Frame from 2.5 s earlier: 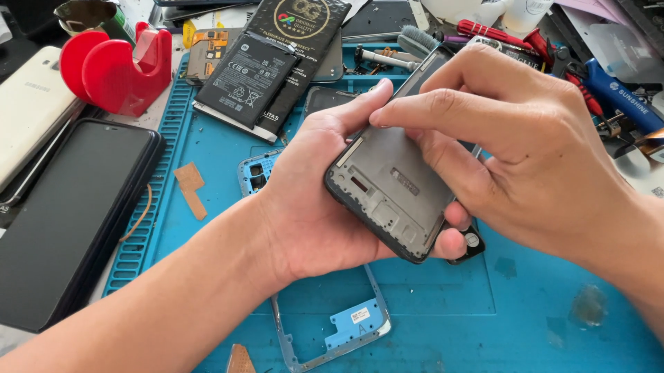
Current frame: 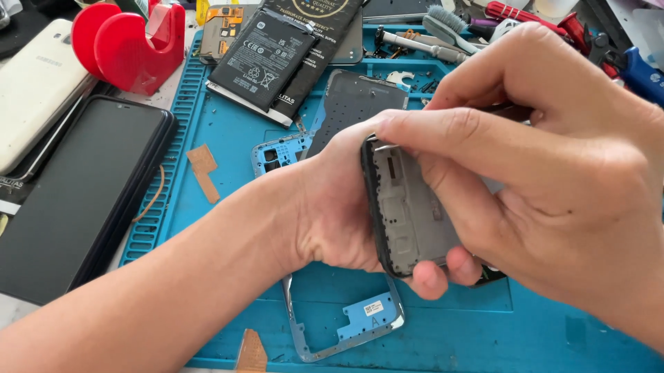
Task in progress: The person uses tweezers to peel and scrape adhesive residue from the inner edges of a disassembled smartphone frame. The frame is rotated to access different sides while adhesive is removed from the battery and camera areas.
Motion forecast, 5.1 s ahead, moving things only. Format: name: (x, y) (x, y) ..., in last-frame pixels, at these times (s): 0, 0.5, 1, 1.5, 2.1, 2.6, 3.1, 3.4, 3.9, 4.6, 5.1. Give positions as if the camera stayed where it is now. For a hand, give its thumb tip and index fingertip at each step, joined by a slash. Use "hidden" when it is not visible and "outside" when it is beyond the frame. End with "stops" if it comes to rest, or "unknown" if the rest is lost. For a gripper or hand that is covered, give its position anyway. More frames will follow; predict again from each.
black and grey smartphone frame: (462, 202) (446, 169) (483, 158) (484, 167) (460, 162) (463, 167) (465, 166) (471, 158) (473, 158) (469, 160) (465, 155)
metal tweezers: hidden hidden (576, 80) (559, 98) (475, 116) (474, 125) (476, 126) (486, 118) (484, 118) hidden hidden
left hand: (479, 124)/(493, 202) (464, 72)/(523, 160) (425, 80)/(512, 176) (396, 55)/(476, 69) (393, 95)/(444, 109) (395, 99)/(453, 111) (401, 88)/(464, 104) (402, 81)/(475, 102) (404, 79)/(482, 100) (402, 60)/(455, 74) (402, 49)/(451, 71)

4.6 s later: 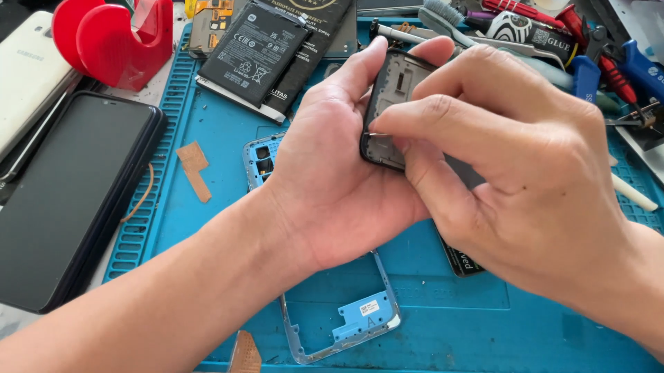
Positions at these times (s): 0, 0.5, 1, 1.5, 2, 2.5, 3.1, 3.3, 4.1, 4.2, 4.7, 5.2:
black and grey smartphone frame: (456, 145) (452, 139) (457, 135) (462, 135) (472, 144) (468, 144) (481, 152) (505, 167) (483, 151) (495, 160) (498, 163) (497, 155)
metal tweezers: hidden hidden hidden hidden (479, 97) (517, 82) (550, 68) (554, 71) (547, 61) (546, 63) (550, 65) (558, 58)
left hand: (389, 44)/(441, 56) (388, 32)/(437, 52) (386, 28)/(433, 45) (389, 34)/(442, 55) (408, 44)/(476, 69) (395, 43)/(465, 19) (394, 22)/(462, 22) outside/(447, 29) (349, 21)/(353, 56) outside/(296, 53) (415, 33)/(404, 49) outside/(334, 46)
right hand: (415, 105)/(387, 123) (409, 117)/(378, 138) (415, 105)/(380, 125) (428, 97)/(391, 111) (423, 124)/(383, 150) (424, 129)/(382, 150) (476, 85)/(477, 46) (487, 99)/(483, 73) (477, 81)/(482, 67) (478, 81)/(485, 67) (479, 85)/(479, 62) (488, 67)/(491, 62)

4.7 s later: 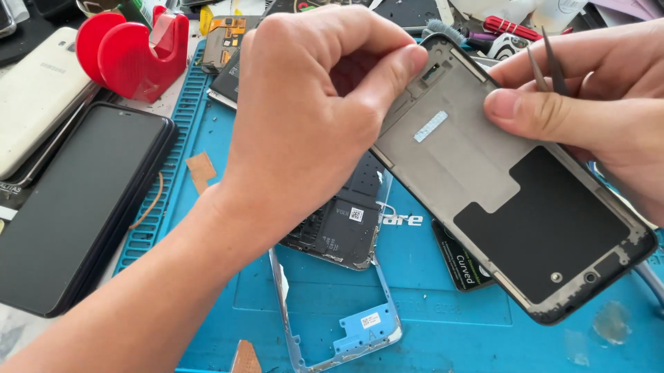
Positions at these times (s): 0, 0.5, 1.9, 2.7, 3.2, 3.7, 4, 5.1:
black and grey smartphone frame: (506, 178) (505, 170) (470, 215) (475, 230) (475, 208) (479, 213) (484, 246) (431, 234)
metal tweezers: (557, 85) (565, 79) (512, 126) (490, 141) (526, 123) (516, 129) (486, 157) (446, 136)
left hand: (427, 54)/(417, 69) outside/(350, 65) (381, 79)/(467, 122) (424, 88)/(459, 138) (426, 74)/(469, 122) (432, 70)/(476, 131) (447, 77)/(486, 156) (420, 84)/(425, 128)
right hand: (487, 103)/(488, 81) (497, 86)/(500, 81) (469, 103)/(446, 93) (459, 120)/(425, 110) (484, 98)/(450, 81) (477, 111)/(448, 97) (462, 130)/(427, 134) (418, 123)/(382, 122)

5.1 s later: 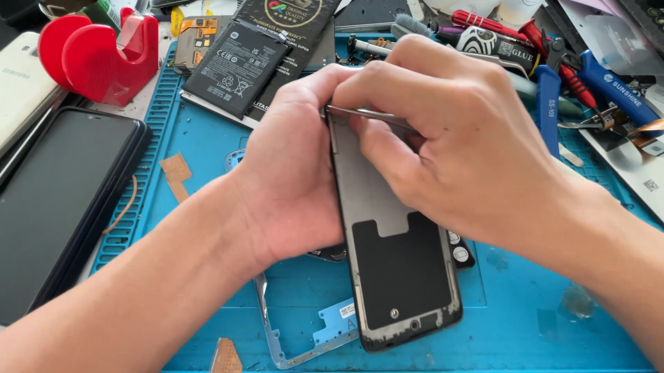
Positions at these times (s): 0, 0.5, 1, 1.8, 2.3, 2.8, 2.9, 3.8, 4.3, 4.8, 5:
black and grey smartphone frame: (392, 220) (381, 215) (365, 198) (355, 190) (367, 185) (377, 190) (380, 189) (379, 181) (379, 182) (383, 173) (385, 171)
metal tweezers: (399, 123) (375, 132) (411, 115) (454, 99) (464, 85) (458, 78) (461, 77) (483, 122) (487, 147) (472, 153) (470, 154)
left hand: (376, 75)/(378, 116) (356, 84)/(364, 113) (347, 21)/(384, 98) (314, 40)/(412, 86) (287, 37)/(389, 59) (292, 32)/(400, 49) (296, 26)/(422, 64) (300, 30)/(410, 51) (298, 27)/(417, 69) (305, 24)/(429, 77) (303, 23)/(428, 78)
right hand: (373, 112)/(338, 112) (356, 119)/(323, 114) (360, 115)/(339, 95) (415, 99)/(387, 82) (409, 89)/(390, 64) (410, 95)/(401, 44) (412, 91)/(406, 45) (449, 84)/(420, 45) (446, 99)/(412, 79) (433, 103)/(399, 79) (435, 108)/(396, 82)

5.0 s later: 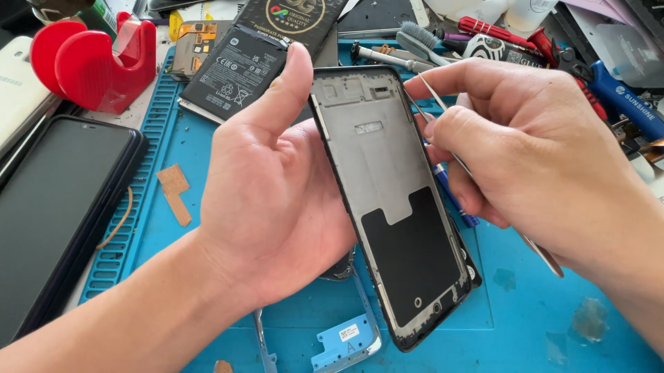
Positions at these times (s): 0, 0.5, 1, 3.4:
black and grey smartphone frame: (391, 202) (403, 215) (351, 225) (365, 228)
metal tweezers: (482, 183) (498, 185) (492, 193) (493, 170)
left hand: (304, 44)/(439, 105) (328, 52)/(446, 121) (303, 35)/(422, 151) (329, 69)/(433, 156)
right hand: (443, 130)/(402, 100) (438, 118)/(416, 103) (418, 123)/(403, 119) (487, 73)/(493, 65)

